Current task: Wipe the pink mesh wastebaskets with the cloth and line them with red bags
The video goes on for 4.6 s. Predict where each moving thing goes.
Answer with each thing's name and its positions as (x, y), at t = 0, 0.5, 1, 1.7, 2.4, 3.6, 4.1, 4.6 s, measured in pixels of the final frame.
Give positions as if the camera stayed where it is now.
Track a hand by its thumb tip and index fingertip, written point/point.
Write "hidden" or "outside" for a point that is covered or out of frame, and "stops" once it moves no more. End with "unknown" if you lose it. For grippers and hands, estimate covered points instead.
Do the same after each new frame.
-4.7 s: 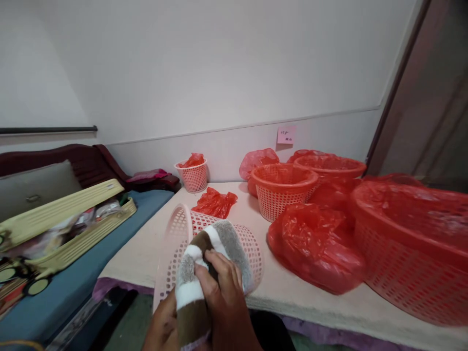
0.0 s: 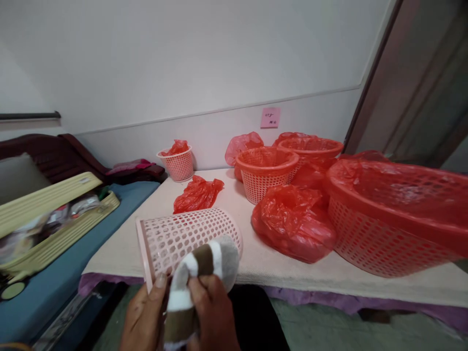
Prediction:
pink mesh wastebasket: hidden (185, 251) (191, 244) (190, 251) (186, 241) (186, 244) (187, 250) (193, 242)
brown, white and gray striped cloth: (202, 275) (204, 278) (204, 278) (235, 252) (202, 272) (224, 268) (227, 258) (212, 269)
right hand: (193, 312)/(190, 275) (194, 315)/(198, 271) (190, 316)/(199, 271) (224, 266)/(223, 236) (193, 318)/(191, 270) (211, 288)/(219, 257) (219, 280)/(221, 249) (205, 300)/(205, 264)

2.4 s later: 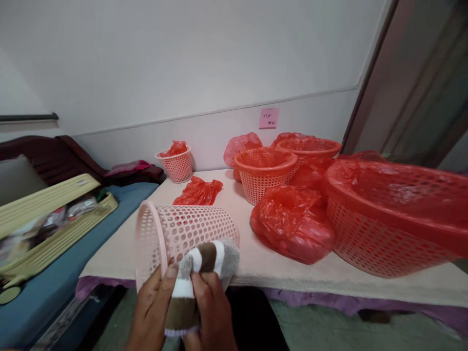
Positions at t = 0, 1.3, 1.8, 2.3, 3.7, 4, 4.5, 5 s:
pink mesh wastebasket: (184, 244) (184, 247) (185, 252) (191, 244) (191, 249) (189, 247) (204, 236) (198, 244)
brown, white and gray striped cloth: (200, 275) (222, 270) (225, 261) (210, 271) (229, 259) (241, 246) (205, 271) (227, 262)
left hand: (179, 263)/(186, 256) (201, 302)/(204, 269) (190, 310)/(200, 293) (180, 262)/(183, 259) (193, 316)/(201, 294) (182, 308)/(194, 282) (186, 259)/(187, 248) (181, 250)/(183, 243)
right hand: (191, 322)/(188, 273) (209, 291)/(217, 259) (217, 283)/(219, 252) (203, 303)/(203, 267) (220, 275)/(226, 241) (233, 261)/(236, 235) (198, 311)/(194, 266) (217, 277)/(220, 251)

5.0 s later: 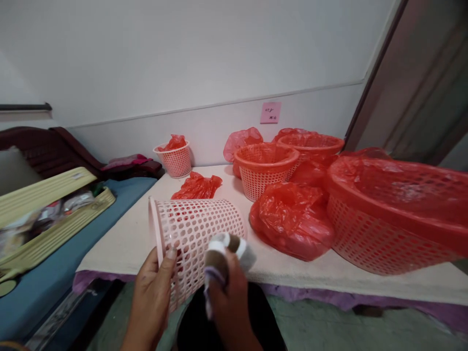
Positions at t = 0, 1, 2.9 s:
brown, white and gray striped cloth: (225, 259) (209, 269) (247, 250)
left hand: (177, 248)/(180, 241) (181, 265)/(189, 250) (162, 254)/(166, 250)
right hand: (215, 274)/(218, 249) (195, 297)/(206, 258) (236, 257)/(243, 237)

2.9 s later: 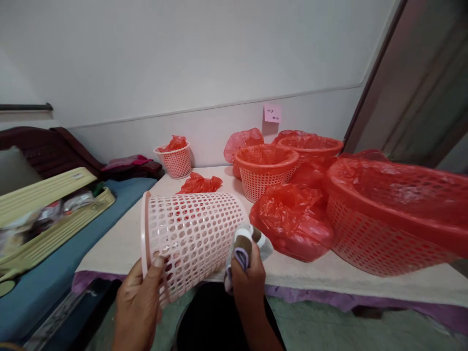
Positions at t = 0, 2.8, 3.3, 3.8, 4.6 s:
pink mesh wastebasket: (193, 240) (191, 239) (188, 241) (180, 246) (180, 232)
brown, white and gray striped cloth: (247, 250) (210, 260) (224, 258) (237, 257) (209, 274)
left hand: (163, 253)/(166, 250) (171, 261)/(170, 258) (149, 252)/(153, 246) (142, 257)/(148, 250) (181, 242)/(185, 240)
right hand: (236, 256)/(243, 237) (201, 296)/(198, 259) unknown

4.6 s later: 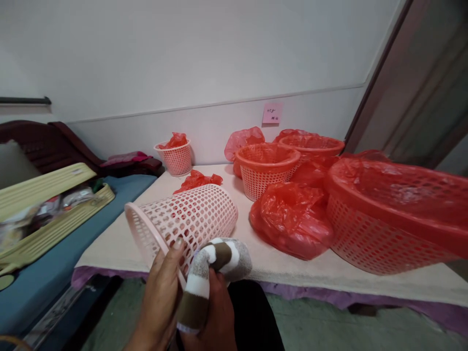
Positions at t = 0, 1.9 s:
pink mesh wastebasket: (183, 229) (178, 239)
brown, white and gray striped cloth: (211, 271) (245, 253)
left hand: (184, 239)/(187, 237) (136, 254)/(141, 251)
right hand: (185, 310)/(208, 271) (230, 257)/(240, 245)

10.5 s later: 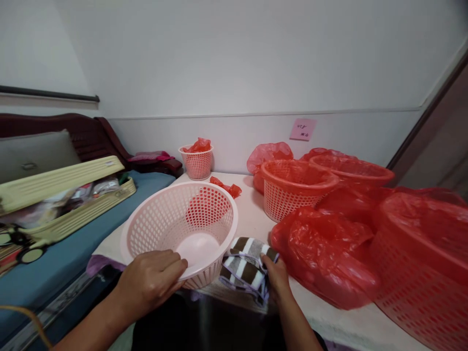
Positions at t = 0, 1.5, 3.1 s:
pink mesh wastebasket: (184, 232) (205, 213) (224, 211)
brown, white and gray striped cloth: (247, 266) (245, 268) (269, 272)
left hand: (182, 273)/(184, 272) (204, 243)/(202, 243) (219, 234)/(207, 233)
right hand: (262, 253)/(265, 250) (244, 266)/(241, 264) (250, 243)/(252, 233)

